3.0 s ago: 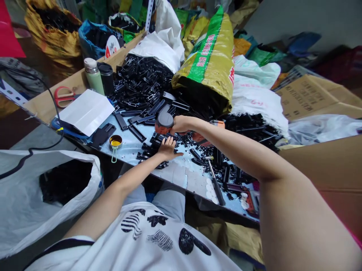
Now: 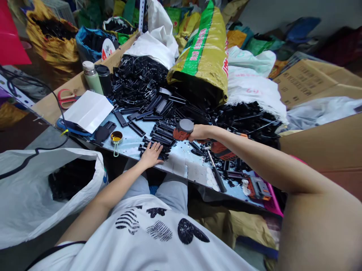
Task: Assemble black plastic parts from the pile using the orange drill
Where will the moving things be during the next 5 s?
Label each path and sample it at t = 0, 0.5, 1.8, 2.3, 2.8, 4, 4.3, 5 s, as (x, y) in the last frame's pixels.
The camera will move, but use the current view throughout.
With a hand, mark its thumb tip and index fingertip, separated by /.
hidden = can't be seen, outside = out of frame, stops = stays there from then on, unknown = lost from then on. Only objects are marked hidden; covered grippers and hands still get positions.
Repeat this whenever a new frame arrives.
orange cordless drill: hidden (192, 146) (273, 178) (254, 180) stops
bunch of assembled black plastic parts: (159, 140) (159, 140) (159, 140) (158, 142) (159, 149) (63, 185) hidden hidden
small metal cup with green handle: (117, 138) (117, 138) (117, 138) (117, 138) (117, 138) (117, 138) (117, 138) (126, 138)
white woven sack with blue-green logo: (52, 192) (52, 192) (52, 192) (52, 192) (52, 192) (52, 192) (46, 196) (61, 190)
left hand: (164, 162)/(163, 146) (163, 161)/(163, 146) (153, 156)/(150, 149) (150, 159)/(147, 156) (153, 153)/(153, 157) (37, 181)/(51, 183) (78, 166)/(74, 162) (128, 143)/(128, 147)

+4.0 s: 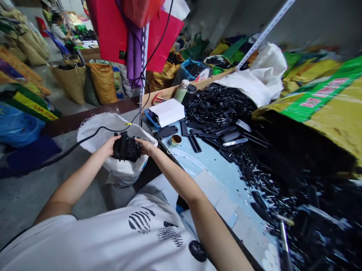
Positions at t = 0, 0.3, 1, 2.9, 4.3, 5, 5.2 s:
small metal cup with green handle: (176, 140) (176, 140) (186, 142) (325, 213) (178, 134) stops
white woven sack with blue-green logo: (118, 154) (120, 146) (172, 138) (172, 138) (119, 150) (117, 146) (117, 146)
black plastic slotted bar: (194, 143) (194, 143) (194, 143) (194, 143) (194, 143) (194, 143) (201, 152)
left hand: (122, 134)/(126, 140) (144, 140)/(141, 137) (188, 147)/(185, 150) (285, 193)/(265, 199) (147, 144)/(146, 146) (184, 147)/(183, 145) (212, 138)/(210, 133)
right hand: (134, 138)/(134, 142) (152, 160)/(152, 157) (183, 191)/(180, 191) unknown

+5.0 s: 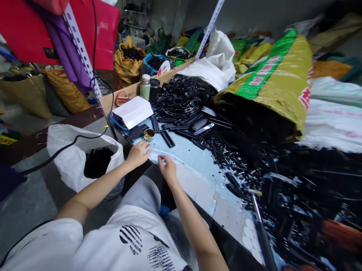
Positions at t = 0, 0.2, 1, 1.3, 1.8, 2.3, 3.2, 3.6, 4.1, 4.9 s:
black plastic slotted bar: (167, 139) (175, 146) (209, 178) (196, 183) (208, 191) (213, 183) (206, 185) (201, 183) (193, 179) (190, 180)
short black plastic arm: hidden hidden (193, 133) (190, 170) (197, 178) (208, 177) hidden hidden hidden hidden
long black plastic strip: hidden hidden hidden hidden hidden hidden hidden (262, 192) (210, 203) (212, 203)
left hand: (151, 147)/(150, 146) (179, 131)/(176, 127) (191, 136)/(190, 130) (195, 170)/(193, 174) (203, 180)/(205, 175) (212, 176)/(217, 171) (199, 181)/(207, 182) (211, 176)/(211, 167) (207, 199)/(208, 185) (202, 204)/(204, 187)
right hand: (158, 158)/(157, 156) (170, 142)/(170, 141) (207, 176)/(208, 173) (197, 186)/(201, 177) (209, 184)/(206, 173) (208, 183)/(214, 171) (314, 178)/(312, 178) (279, 208)/(268, 200) (211, 208)/(213, 206) (213, 205)/(216, 205)

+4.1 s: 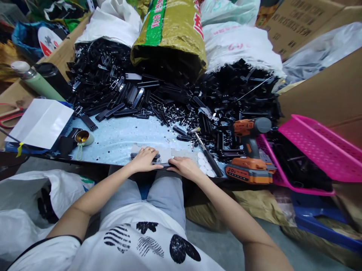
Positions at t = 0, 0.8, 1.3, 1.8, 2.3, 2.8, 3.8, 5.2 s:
black plastic slotted bar: (145, 156) (144, 158) (144, 158) (152, 153) (152, 153) (152, 153) (151, 156) (140, 123)
long black plastic strip: (169, 164) (167, 165) (167, 162) (171, 160) (173, 160) (173, 160) (173, 159) (143, 125)
left hand: (162, 165)/(159, 152) (159, 173)/(156, 156) (159, 167)/(156, 157) (162, 124)/(163, 122) (160, 128)/(159, 130) (140, 145)/(138, 148) (161, 163)/(159, 154) (135, 113)/(132, 109)
right hand: (169, 168)/(171, 165) (167, 168)/(170, 164) (166, 163)/(171, 160) (173, 145)/(174, 142) (176, 123)/(176, 120) (172, 129)/(171, 128) (166, 162)/(163, 153) (168, 102)/(165, 101)

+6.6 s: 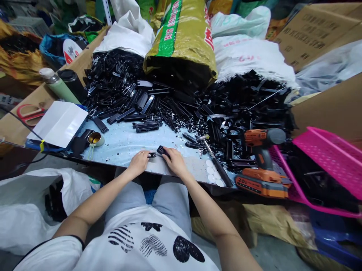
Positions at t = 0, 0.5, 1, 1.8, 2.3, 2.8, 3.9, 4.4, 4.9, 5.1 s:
black plastic slotted bar: (164, 153) (170, 159) (172, 160) (165, 151) (165, 162) (157, 158) (150, 162) (163, 159) stops
short black plastic arm: (151, 155) (156, 153) (156, 152) (157, 150) hidden hidden hidden (157, 165) stops
long black plastic strip: hidden hidden hidden hidden hidden hidden (177, 167) (181, 164) (186, 170) (186, 170)
left hand: (148, 158)/(150, 153) (159, 153)/(161, 147) unknown
right hand: (163, 154)/(163, 146) (166, 151)/(164, 143) (169, 150)/(165, 144) (165, 151)/(165, 139) unknown

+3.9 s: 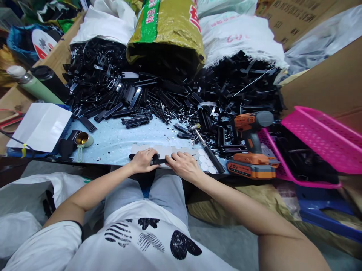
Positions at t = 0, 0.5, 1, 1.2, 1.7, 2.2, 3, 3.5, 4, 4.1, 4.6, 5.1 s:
black plastic slotted bar: (144, 157) (156, 153) (156, 153) (156, 153) (156, 153) (156, 153) (158, 153) stops
long black plastic strip: (165, 160) (171, 157) (176, 162) (176, 162) (176, 162) (176, 162) (170, 163) (175, 155) (175, 156) (175, 156) (175, 157) (174, 159)
left hand: (159, 164)/(157, 154) (170, 135)/(172, 129) (171, 119)/(173, 118) (157, 124)/(159, 122) (136, 149)/(140, 152) (138, 148)/(140, 144) (165, 164)/(165, 153) (170, 160)/(167, 151) (171, 160)/(167, 151) (167, 158)/(165, 151) (141, 151)/(141, 149) (146, 148)/(147, 145)
right hand: (168, 162)/(168, 158) (173, 160)/(173, 155) (183, 120)/(184, 117) (183, 118)/(185, 114) (180, 120)/(183, 118) (169, 147)/(172, 144) (168, 164)/(169, 152) (173, 159)/(170, 150) stops

